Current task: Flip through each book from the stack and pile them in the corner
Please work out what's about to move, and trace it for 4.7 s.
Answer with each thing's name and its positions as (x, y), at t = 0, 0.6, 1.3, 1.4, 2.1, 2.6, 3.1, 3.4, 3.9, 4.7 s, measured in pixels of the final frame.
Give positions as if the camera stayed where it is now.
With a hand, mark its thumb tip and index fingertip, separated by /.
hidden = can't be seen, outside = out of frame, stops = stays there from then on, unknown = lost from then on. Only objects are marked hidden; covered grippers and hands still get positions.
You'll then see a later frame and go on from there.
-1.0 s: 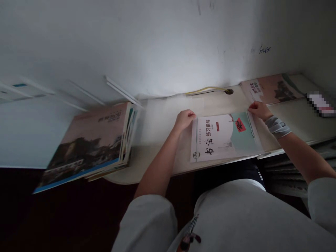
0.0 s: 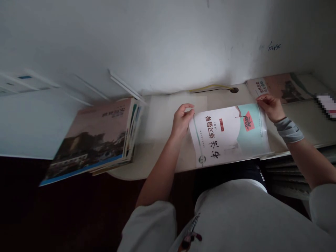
white and teal calligraphy book: (229, 133) (230, 133) (232, 136) (232, 137) (230, 136) (230, 137) (231, 137) (234, 145) (235, 152) (240, 148)
left hand: (194, 111)/(193, 108) (195, 114)/(194, 118) (232, 124)/(228, 115) (232, 125)/(229, 115) (210, 122)/(203, 114) (250, 172)/(256, 164) (234, 160)/(241, 163) (236, 166)/(240, 165) (220, 174)/(220, 168) (205, 149)/(205, 145)
right hand: (257, 101)/(258, 101) (258, 102)/(260, 106) (245, 110)/(248, 108) (234, 117)/(235, 110) (238, 123)/(238, 112) (238, 123)/(239, 113) (222, 118)/(224, 119) (226, 124)/(228, 125) (226, 128)/(224, 129) (265, 135)/(268, 121)

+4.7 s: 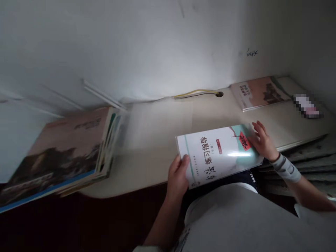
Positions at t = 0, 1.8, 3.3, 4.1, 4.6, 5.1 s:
white and teal calligraphy book: (219, 153) (255, 92) (246, 95) stops
clear plastic book cover: hidden hidden (185, 140) (200, 140) (198, 137) (198, 137)
left hand: (187, 156)/(189, 152) (232, 101)/(233, 93) (142, 172)/(137, 166) (210, 160)/(202, 144) (161, 147)/(149, 135) (77, 172)/(81, 176)
right hand: (249, 137)/(251, 123) (258, 89)/(254, 84) (241, 162)/(235, 144) (216, 154)/(215, 139) (220, 147)/(218, 133) (223, 148)/(219, 140)

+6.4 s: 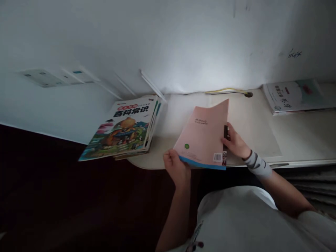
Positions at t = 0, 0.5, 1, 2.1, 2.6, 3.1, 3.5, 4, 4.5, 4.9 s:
pink history book with blue stripe: (205, 136) (203, 133) (199, 134) (199, 135) (208, 134) (218, 133) (215, 131) (214, 132) (215, 132) (219, 132)
left hand: (172, 150)/(174, 154) (184, 158)/(182, 152) (184, 157)/(180, 150) (178, 162)/(164, 152) (223, 119)/(214, 107) (261, 158)/(265, 132) (246, 148)/(250, 142) (243, 148)/(249, 142) (248, 147)/(252, 141) (252, 149)/(255, 142)
right hand: (221, 138)/(224, 121) (223, 136)/(222, 129) (212, 148)/(219, 130) (207, 157)/(209, 159) (235, 154)/(228, 150) (249, 148)/(249, 136) (251, 143)/(258, 132) (259, 140)/(257, 132) (262, 139)/(255, 136) (264, 136)/(261, 131)

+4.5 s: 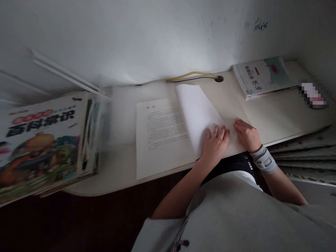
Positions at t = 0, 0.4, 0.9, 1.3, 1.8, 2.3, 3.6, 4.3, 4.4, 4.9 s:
pink history book with blue stripe: (184, 131) (188, 131) (192, 132) (191, 130) (191, 131) (197, 129) (199, 129) (201, 131) stops
clear plastic book cover: (196, 127) (197, 126) (197, 126) (197, 127) (197, 127) (200, 128) stops
left hand: (224, 140)/(228, 132) (228, 141)/(231, 132) (238, 151)/(239, 144) (204, 116)/(197, 100) (209, 122)/(203, 109) (209, 115)/(202, 104) (208, 121)/(198, 107) (215, 115)/(207, 104) (216, 115)/(207, 104) (218, 114)/(212, 104)
right hand: (237, 128)/(231, 126) (239, 126)/(235, 120) (232, 132)/(234, 119) (233, 132)/(234, 121) (238, 130)/(238, 119) (219, 149)/(218, 128) (235, 126)/(234, 108) (234, 116)/(236, 102) stops

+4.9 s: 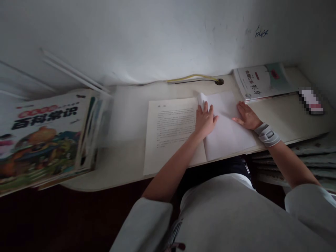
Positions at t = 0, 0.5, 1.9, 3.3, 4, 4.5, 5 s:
pink history book with blue stripe: (201, 130) (202, 131) (202, 131) (199, 133) (170, 136) (167, 138) (164, 138)
clear plastic book cover: (201, 130) (202, 131) (199, 131) (196, 131) (163, 137) (162, 139) (159, 139)
left hand: (217, 117)/(212, 106) (171, 115)/(162, 104) (147, 138)/(150, 130) (207, 133)/(210, 118) (124, 154)/(132, 150) (135, 148)/(141, 146) (149, 144)/(163, 130)
right hand: (233, 120)/(234, 104) (230, 118)/(231, 105) (212, 153)/(204, 133) (231, 119)/(229, 126) (183, 141)/(183, 120) (161, 158)/(160, 137) unknown

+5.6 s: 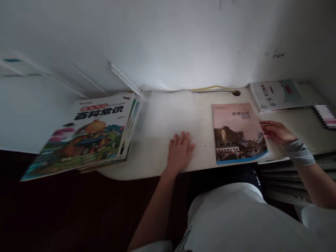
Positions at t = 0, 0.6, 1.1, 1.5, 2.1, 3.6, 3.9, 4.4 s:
pink history book with blue stripe: (238, 133) (237, 132) (237, 132) (246, 131) (237, 132) stops
left hand: (193, 144)/(188, 134) (208, 140)/(204, 129) (207, 140)/(203, 129) (229, 142)/(223, 130) (210, 141)/(210, 130) (236, 149)/(232, 137) (244, 162)/(241, 145) (243, 162)/(242, 148)
right hand: (265, 127)/(261, 122) (210, 154)/(207, 137) (226, 143)/(223, 127) (257, 125)/(258, 118) (237, 136)/(234, 125) (254, 133)/(255, 125) stops

